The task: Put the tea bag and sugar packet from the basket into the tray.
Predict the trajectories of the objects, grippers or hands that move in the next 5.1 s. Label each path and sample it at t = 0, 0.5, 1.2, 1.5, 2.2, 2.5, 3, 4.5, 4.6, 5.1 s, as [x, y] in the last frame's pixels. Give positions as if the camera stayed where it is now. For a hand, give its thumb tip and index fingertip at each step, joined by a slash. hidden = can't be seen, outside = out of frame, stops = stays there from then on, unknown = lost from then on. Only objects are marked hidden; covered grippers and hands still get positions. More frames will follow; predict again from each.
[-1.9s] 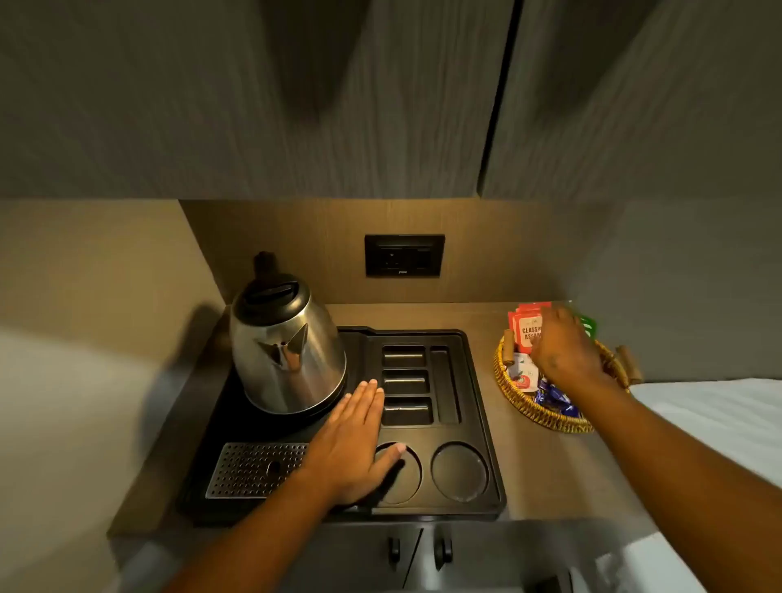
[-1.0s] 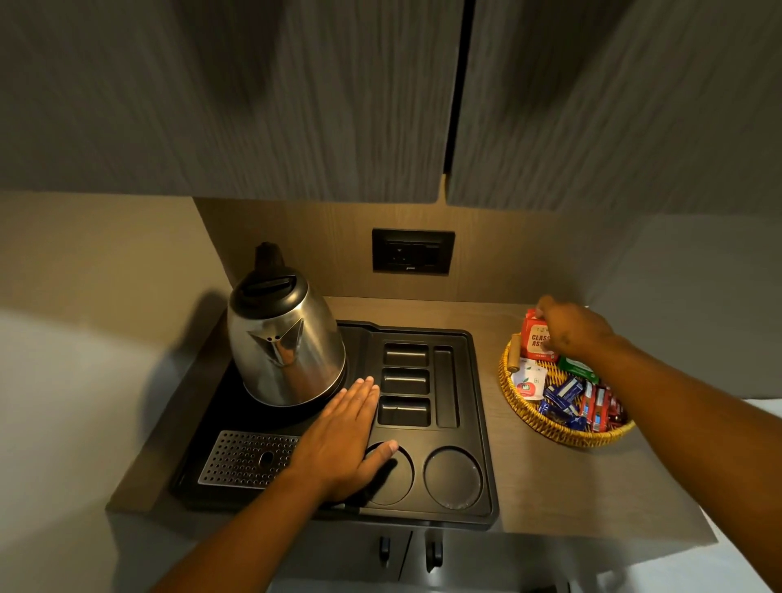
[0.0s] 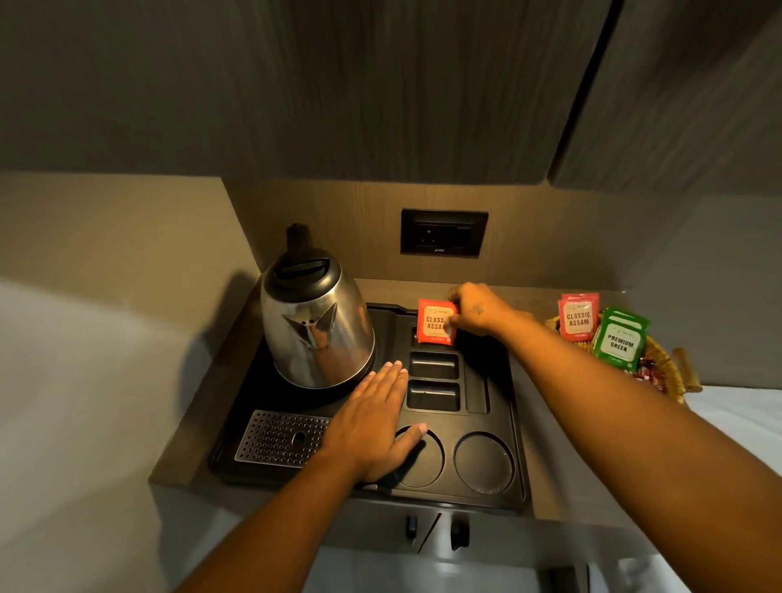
green tea bag: [620, 342] [623, 337] [634, 350] [606, 310] [433, 350] stops
white sugar packets: [560, 367] [560, 367] [560, 367] [560, 367] [562, 364] [563, 363] [564, 361] [430, 391] stops
right hand: [448, 321]/[450, 308] [607, 356]/[623, 316] [640, 342]/[641, 331] [620, 304]/[621, 302] [440, 339]/[424, 327] [449, 332]/[437, 300] [558, 381]/[556, 358] [575, 396]/[592, 380] [571, 409]/[574, 389] [587, 377]/[615, 373]

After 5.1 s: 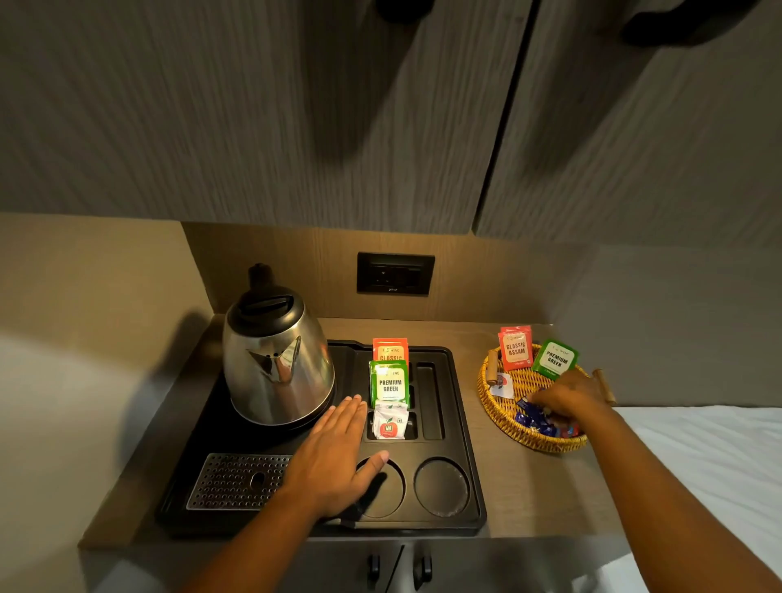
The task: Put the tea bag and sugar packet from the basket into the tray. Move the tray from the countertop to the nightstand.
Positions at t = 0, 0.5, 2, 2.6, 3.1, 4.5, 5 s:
red tea bag: [390, 352] [390, 352] [390, 352] [390, 352] [390, 352] [455, 331] outside
green tea bag: [390, 384] [390, 384] [390, 384] [390, 384] [390, 384] [451, 360] outside
white sugar packets: [390, 422] [390, 422] [390, 422] [390, 422] [390, 422] [447, 404] outside
blue sachets: [533, 410] [536, 396] [424, 381] [424, 381] [424, 381] [499, 362] outside
red stick sachets: [564, 412] [564, 412] [562, 421] [428, 410] [428, 411] [498, 397] outside
black serving tray: [330, 434] [330, 434] [330, 434] [330, 434] [330, 434] [388, 427] outside
steel electric kettle: [277, 357] [277, 357] [277, 357] [277, 357] [277, 357] [325, 305] outside
left hand: [387, 450]/[365, 395] [386, 449]/[364, 396] [386, 448]/[364, 395] [387, 450]/[365, 396] [286, 431]/[278, 449] [247, 362]/[245, 372] [662, 576]/[622, 573]
right hand: [527, 399]/[550, 395] [528, 375]/[539, 375] [554, 415]/[564, 397] [411, 409]/[434, 405] [454, 404]/[463, 422] [548, 397]/[548, 418] outside

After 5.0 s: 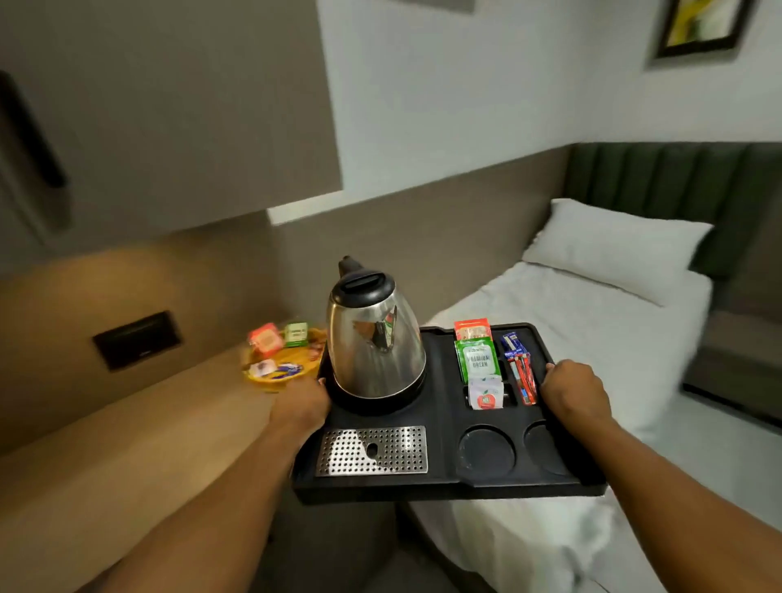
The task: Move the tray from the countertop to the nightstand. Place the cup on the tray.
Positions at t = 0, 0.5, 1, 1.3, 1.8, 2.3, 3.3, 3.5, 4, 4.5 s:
red tea bag: [473, 330] outside outside outside outside outside outside stops
green tea bag: [478, 358] outside outside outside outside outside outside stops
white sugar packets: [485, 393] outside outside outside outside outside outside stops
blue sachets: [513, 345] outside outside outside outside outside outside stops
red stick sachets: [523, 377] outside outside outside outside outside outside stops
black serving tray: [441, 410] [758, 447] outside outside outside outside outside stops
steel electric kettle: [375, 335] [683, 332] outside outside outside outside outside stops
left hand: [320, 385]/[314, 401] [609, 353]/[592, 368] [758, 291]/[741, 306] outside/[776, 282] outside/[776, 259] [754, 302]/[750, 304] [755, 328]/[741, 335] outside outside outside
right hand: [548, 371]/[553, 387] outside outside outside outside outside outside outside outside outside

